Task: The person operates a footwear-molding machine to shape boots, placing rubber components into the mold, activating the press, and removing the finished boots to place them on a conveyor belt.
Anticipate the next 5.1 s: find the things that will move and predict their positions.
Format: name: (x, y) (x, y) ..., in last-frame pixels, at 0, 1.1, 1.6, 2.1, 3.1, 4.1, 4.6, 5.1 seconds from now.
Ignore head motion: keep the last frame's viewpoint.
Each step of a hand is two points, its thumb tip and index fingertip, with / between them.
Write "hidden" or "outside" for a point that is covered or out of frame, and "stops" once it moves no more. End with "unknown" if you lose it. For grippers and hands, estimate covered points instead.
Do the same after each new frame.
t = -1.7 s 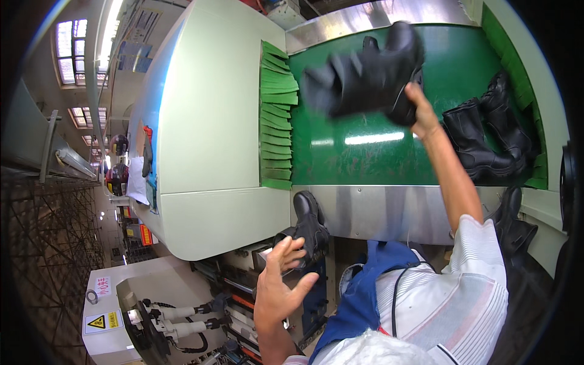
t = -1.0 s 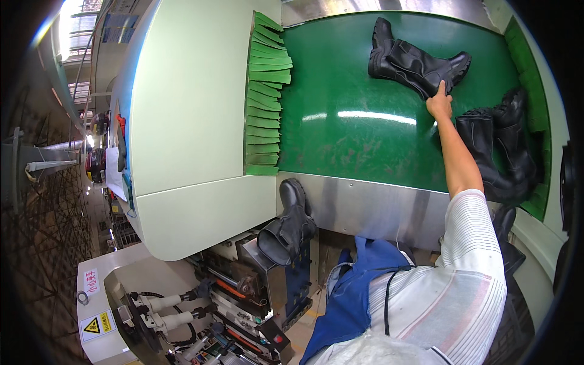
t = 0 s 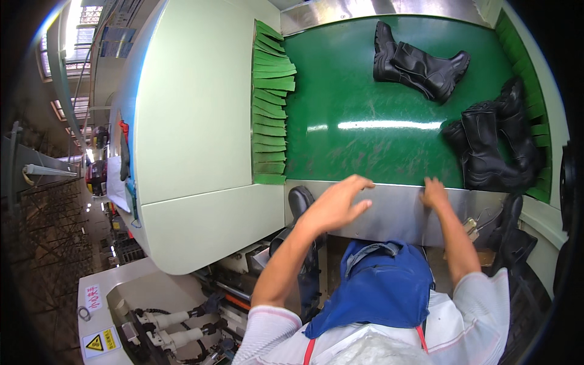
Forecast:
black leather boot: hidden (278, 93) (274, 98) (299, 116) (427, 210) (340, 215) (347, 222) (348, 231)
left hand: (367, 201)/(369, 183) (283, 112)/(263, 104) (276, 122)/(265, 118) (310, 121)/(304, 124) (419, 232)/(412, 215) (356, 252)/(342, 232) (338, 236)/(336, 240) (336, 229)/(333, 234)
right hand: (421, 195)/(426, 180) (421, 235)/(432, 201) (422, 233)/(434, 196) (420, 232)/(433, 195) (423, 231)/(427, 229) (362, 244)/(367, 234) (377, 223)/(373, 210) (374, 244)/(368, 230)

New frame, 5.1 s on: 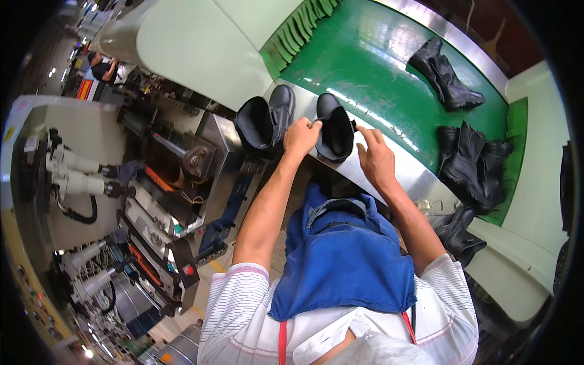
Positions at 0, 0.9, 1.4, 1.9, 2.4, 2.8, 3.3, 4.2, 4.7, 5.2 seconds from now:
black leather boot: (266, 120) (266, 120) (266, 120) (266, 120) (266, 120) (266, 120) (266, 120) (266, 120) (277, 119) (266, 138)
black leather boot: (334, 128) (279, 114) (134, 168) (136, 187) (143, 174) (142, 175) (151, 178) (146, 170) (131, 173) (131, 173)
left hand: (319, 124)/(310, 131) (279, 288)/(280, 289) (251, 267)/(254, 268) (210, 267)/(211, 264) (171, 186)/(173, 182) (157, 185)/(163, 183) (153, 182)/(160, 184) (138, 177)/(144, 178) (198, 244)/(200, 243) (224, 287)/(224, 284)
right hand: (356, 149)/(358, 131) (267, 58)/(264, 31) (93, 149)/(95, 143) (138, 185)/(136, 178) (150, 172)/(148, 166) (148, 175)/(156, 168) (147, 179)/(141, 164) (211, 179)/(206, 171) (286, 138)/(294, 122) (235, 100)/(248, 99)

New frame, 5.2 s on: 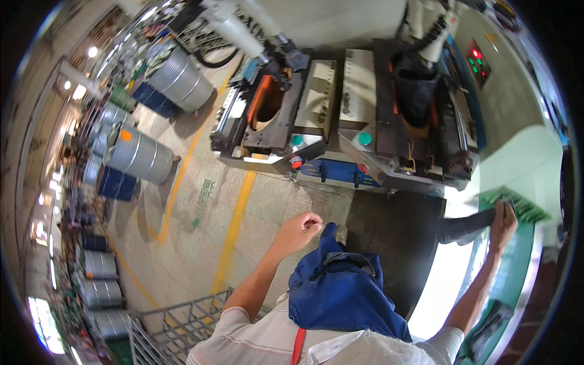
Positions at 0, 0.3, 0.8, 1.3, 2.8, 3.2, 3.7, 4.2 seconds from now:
black leather boot: (470, 225) (439, 211) (299, 113) (274, 82) (287, 106) (278, 99) (277, 90) (432, 106)
left hand: (322, 226)/(320, 223) (355, 249)/(357, 198) (262, 170)/(242, 128) (273, 116)/(262, 108) (270, 85)/(277, 76) (250, 86)/(243, 79) (240, 74)/(240, 74) (235, 132)/(239, 124)
right hand: (500, 203)/(500, 211) (501, 167)/(499, 151) (227, 97)/(242, 99) (252, 90)/(261, 90) (304, 119)/(309, 119) (299, 149)/(305, 149) (325, 164)/(328, 166) (369, 295)/(365, 295)

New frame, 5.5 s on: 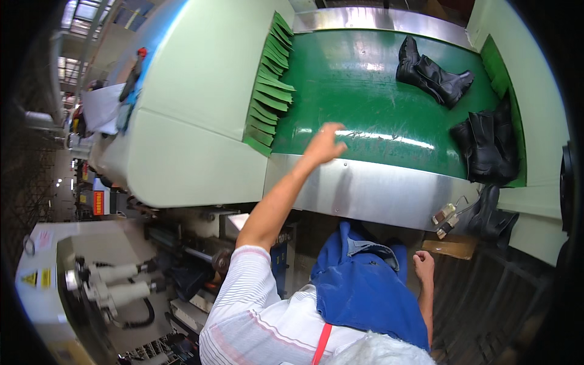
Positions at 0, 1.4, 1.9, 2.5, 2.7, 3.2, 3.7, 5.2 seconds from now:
black leather boot: hidden (274, 119) (335, 146) (386, 189) (389, 199) (393, 208) (395, 195) (362, 186)
black leather boot: hidden hidden hidden hidden hidden hidden (307, 122) (325, 197)
left hand: (344, 145)/(343, 127) (276, 138)/(273, 140) (323, 128)/(324, 137) (309, 127)/(307, 127) (278, 116)/(266, 113) (271, 100)/(261, 97) (306, 139)/(302, 140) (313, 184)/(306, 192)
right hand: (415, 256)/(416, 254) (405, 253)/(406, 254) (394, 191)/(399, 182) (408, 199)/(406, 192) (404, 202)/(405, 193) (411, 192)/(410, 187) (411, 190)/(411, 186) (376, 193)/(384, 194)

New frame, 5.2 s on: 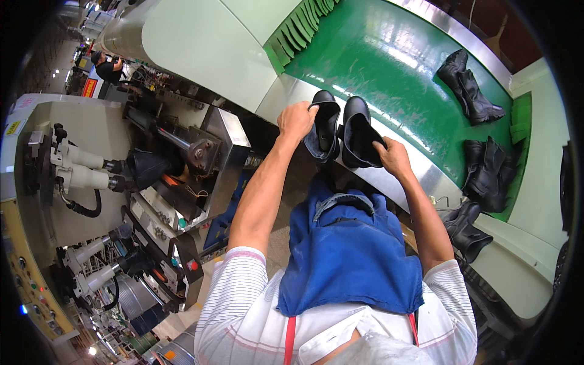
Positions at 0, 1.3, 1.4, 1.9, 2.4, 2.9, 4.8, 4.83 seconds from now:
black leather boot: (137, 262) (137, 262) (137, 262) (145, 253) (153, 265) (154, 296) (442, 129) (442, 129)
black leather boot: (151, 168) (151, 168) (151, 168) (171, 141) (135, 148) (355, 34) (421, 98) (421, 98)
black leather boot: (360, 135) (293, 178) (293, 178) (293, 178) (293, 178) (293, 178) (352, 131) (351, 132)
left hand: (317, 107)/(306, 113) (158, 247)/(153, 245) (147, 260)/(138, 261) (152, 249)/(150, 255) (137, 284)/(141, 281) (117, 302)/(121, 301) (259, 213)/(258, 209) (257, 214)/(255, 209)
right hand: (374, 142)/(380, 149) (154, 175)/(140, 163) (150, 176)/(140, 162) (153, 128)/(163, 118) (81, 112)/(94, 99) (362, 4)/(375, 14) (354, 177)/(353, 152) (356, 174)/(357, 150)

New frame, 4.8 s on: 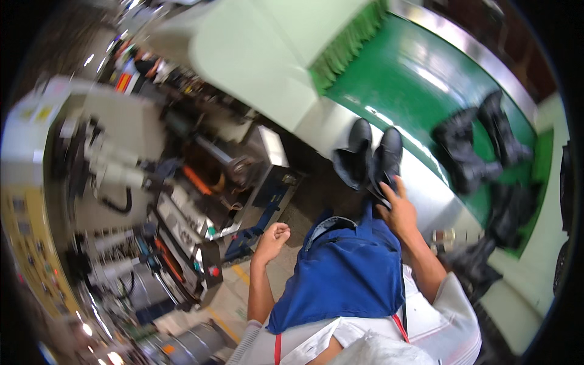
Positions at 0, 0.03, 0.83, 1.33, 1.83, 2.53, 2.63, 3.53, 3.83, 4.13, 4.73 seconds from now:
black leather boot: (387, 164) (386, 165) (305, 142) (177, 179) (183, 161) (196, 165) (198, 168) (203, 170) (197, 171) (192, 177) (195, 172)
left hand: (289, 231)/(287, 226) (287, 231)/(285, 226) (223, 253)/(229, 245) (203, 196)/(212, 185) (192, 166)/(191, 159) (219, 165)/(199, 167) (218, 165)/(201, 164) (197, 177)/(202, 175) (186, 176)/(195, 178) (192, 187)/(190, 185) (186, 184)/(180, 169)
right hand: (383, 207)/(385, 183) (385, 204)/(388, 181) (402, 62)/(389, 48) (169, 133)/(164, 126) (153, 130)/(154, 129) (183, 145)/(181, 144) (196, 157)/(194, 154) (193, 157)/(196, 148) (180, 153)/(178, 146) (181, 163)/(174, 158) (212, 221)/(210, 220)

